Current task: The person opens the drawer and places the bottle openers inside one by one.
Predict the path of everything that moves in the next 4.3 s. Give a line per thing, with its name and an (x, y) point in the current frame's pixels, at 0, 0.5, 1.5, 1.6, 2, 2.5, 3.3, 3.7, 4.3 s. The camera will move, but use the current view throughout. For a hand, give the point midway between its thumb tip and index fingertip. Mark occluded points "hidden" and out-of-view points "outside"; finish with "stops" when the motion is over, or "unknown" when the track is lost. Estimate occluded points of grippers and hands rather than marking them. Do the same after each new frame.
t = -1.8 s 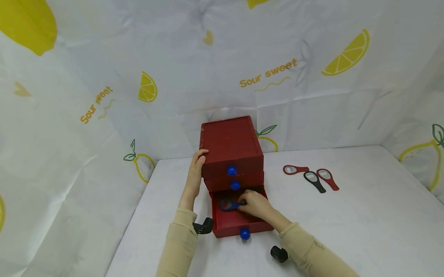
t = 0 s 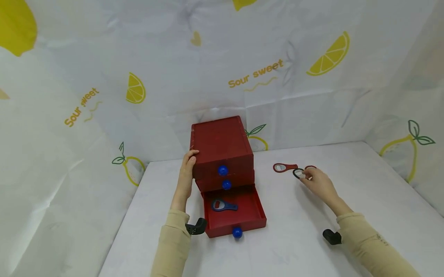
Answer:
black bottle opener: (302, 176) (303, 177) (297, 180) (293, 181) (270, 192) (245, 199) (241, 198) stops
right hand: (308, 178) (315, 186) (310, 187) (306, 188) (285, 198) (260, 203) (253, 201) (252, 202) (265, 191)

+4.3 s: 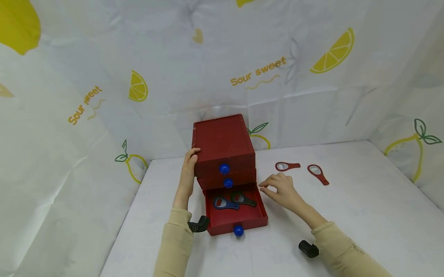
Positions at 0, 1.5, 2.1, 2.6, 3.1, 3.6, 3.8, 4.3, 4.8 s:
red bottle opener: (318, 174) (317, 175) (305, 177) (267, 191) (238, 205) (228, 212) (227, 213) (227, 218) (226, 218)
right hand: (267, 190) (330, 183) (318, 185) (281, 196) (252, 208) (242, 213) (240, 214) (238, 214) (247, 202)

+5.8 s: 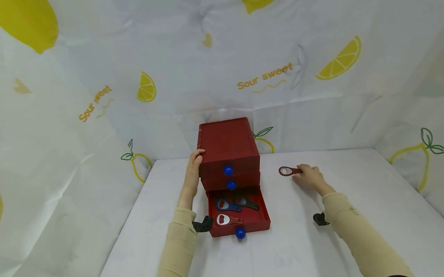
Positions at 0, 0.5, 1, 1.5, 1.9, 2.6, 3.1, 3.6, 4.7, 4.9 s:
red bottle opener: (228, 220) (228, 220) (228, 220) (228, 220) (228, 220) (228, 220) (228, 220) (228, 220) (227, 208) hidden
red bottle opener: (291, 171) (290, 174) (288, 178) (269, 191) (248, 203) (246, 212) (246, 212) (246, 212) (245, 203) hidden
red drawer with blue knob: (238, 215) (238, 215) (238, 215) (238, 215) (238, 215) (238, 215) (238, 215) (238, 215) (236, 206) (234, 199)
right hand: (301, 172) (304, 179) (302, 183) (284, 197) (262, 208) (259, 213) (258, 208) (252, 224) (240, 222) (238, 212)

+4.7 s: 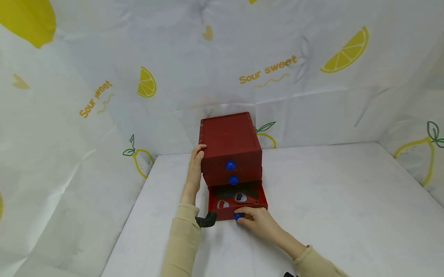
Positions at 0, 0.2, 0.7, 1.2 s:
red drawer with blue knob: (237, 202) (236, 195) (233, 187) (233, 187)
right hand: (241, 218) (240, 209) (239, 193) (239, 193)

